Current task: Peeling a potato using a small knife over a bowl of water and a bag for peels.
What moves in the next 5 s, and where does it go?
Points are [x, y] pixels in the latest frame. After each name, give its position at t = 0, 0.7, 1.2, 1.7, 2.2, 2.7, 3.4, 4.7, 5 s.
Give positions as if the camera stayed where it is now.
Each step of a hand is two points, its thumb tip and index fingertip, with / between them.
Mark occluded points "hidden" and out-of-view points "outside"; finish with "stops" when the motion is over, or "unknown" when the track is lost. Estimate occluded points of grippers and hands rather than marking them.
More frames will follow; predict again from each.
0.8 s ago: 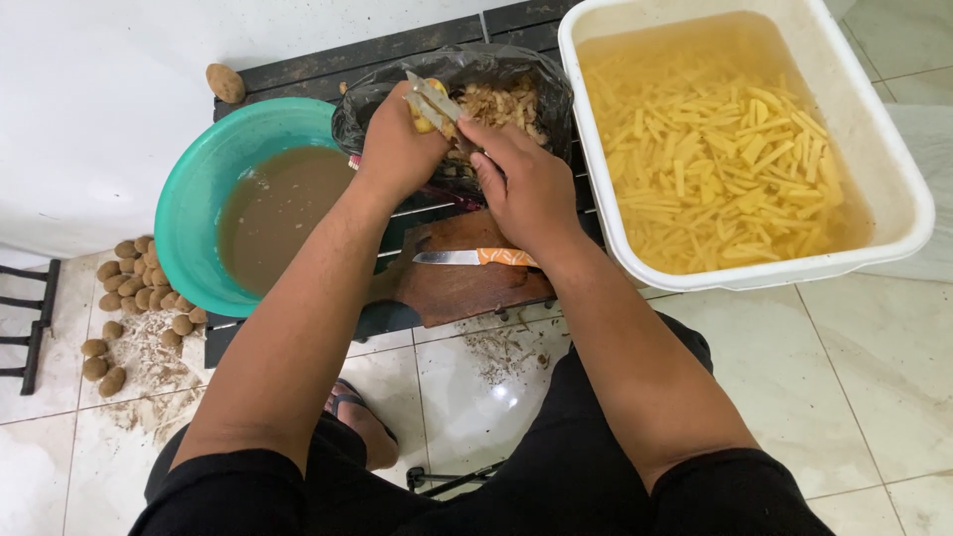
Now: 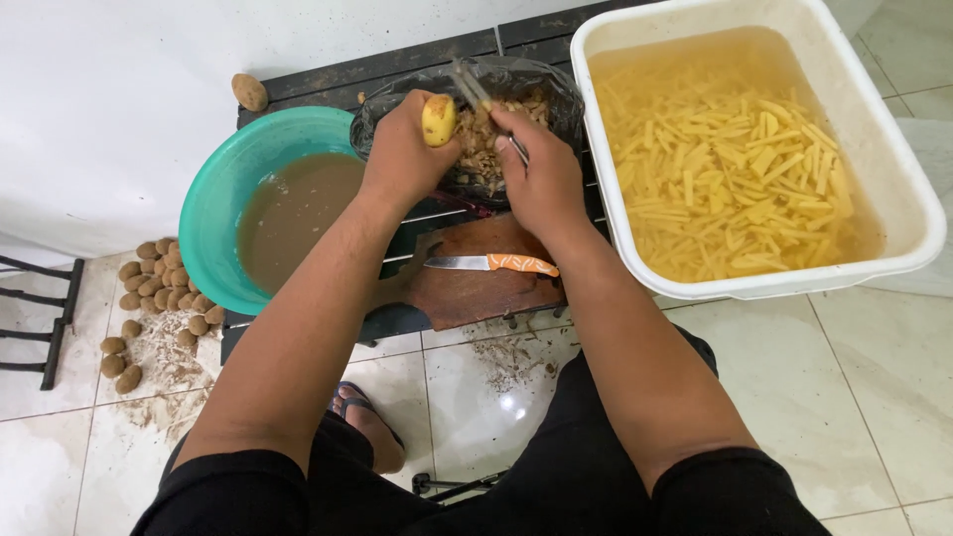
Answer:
partly peeled yellow potato: [438, 121] [455, 131] [432, 99] [457, 123] [444, 98] [461, 123] [463, 127] [439, 122] [424, 110]
metal vegetable peeler: [475, 92] [482, 123] [457, 111] [474, 100] [460, 109] [488, 118] [474, 95] [482, 112] [477, 98]
left hand: [454, 142]/[444, 120] [466, 154]/[452, 120] [446, 117]/[440, 111] [464, 147]/[445, 125] [447, 116]/[436, 102] [467, 148]/[456, 113] [483, 151]/[464, 111] [469, 136]/[451, 127] [461, 139]/[430, 104]
right hand: [501, 140]/[493, 107] [491, 131]/[477, 111] [494, 153]/[477, 120] [494, 130]/[484, 102] [497, 152]/[481, 120] [498, 137]/[492, 114] [499, 124]/[488, 96] [506, 147]/[500, 118] [503, 142]/[497, 107]

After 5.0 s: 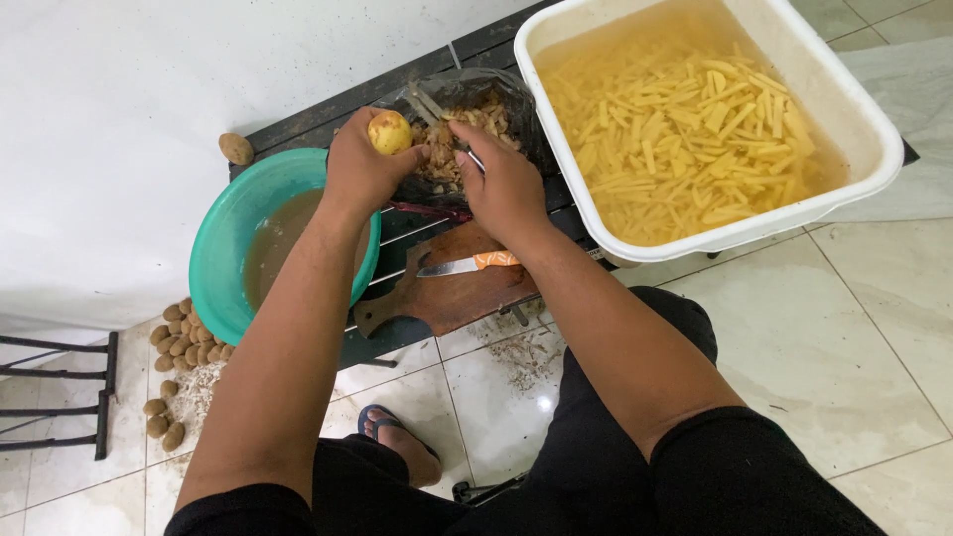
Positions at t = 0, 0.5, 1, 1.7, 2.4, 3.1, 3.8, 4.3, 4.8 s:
partly peeled yellow potato: [389, 134] [425, 143] [407, 125] [395, 122] [408, 129] [418, 142] [407, 140] [397, 123] [406, 130]
metal vegetable peeler: [432, 113] [441, 117] [413, 133] [406, 135] [437, 86] [438, 112] [428, 121] [415, 124] [404, 119]
left hand: [427, 153]/[394, 128] [455, 165]/[428, 144] [428, 139]/[407, 129] [415, 143]/[395, 127] [428, 143]/[406, 129] [433, 161]/[409, 135] [424, 156]/[395, 131] [419, 138]/[410, 127] [431, 149]/[415, 140]
right hand: [464, 148]/[452, 118] [462, 139]/[452, 114] [449, 168]/[430, 142] [451, 165]/[429, 140] [469, 120]/[453, 88] [464, 134]/[449, 107] [459, 148]/[443, 126] [458, 163]/[439, 131] [451, 155]/[429, 130]

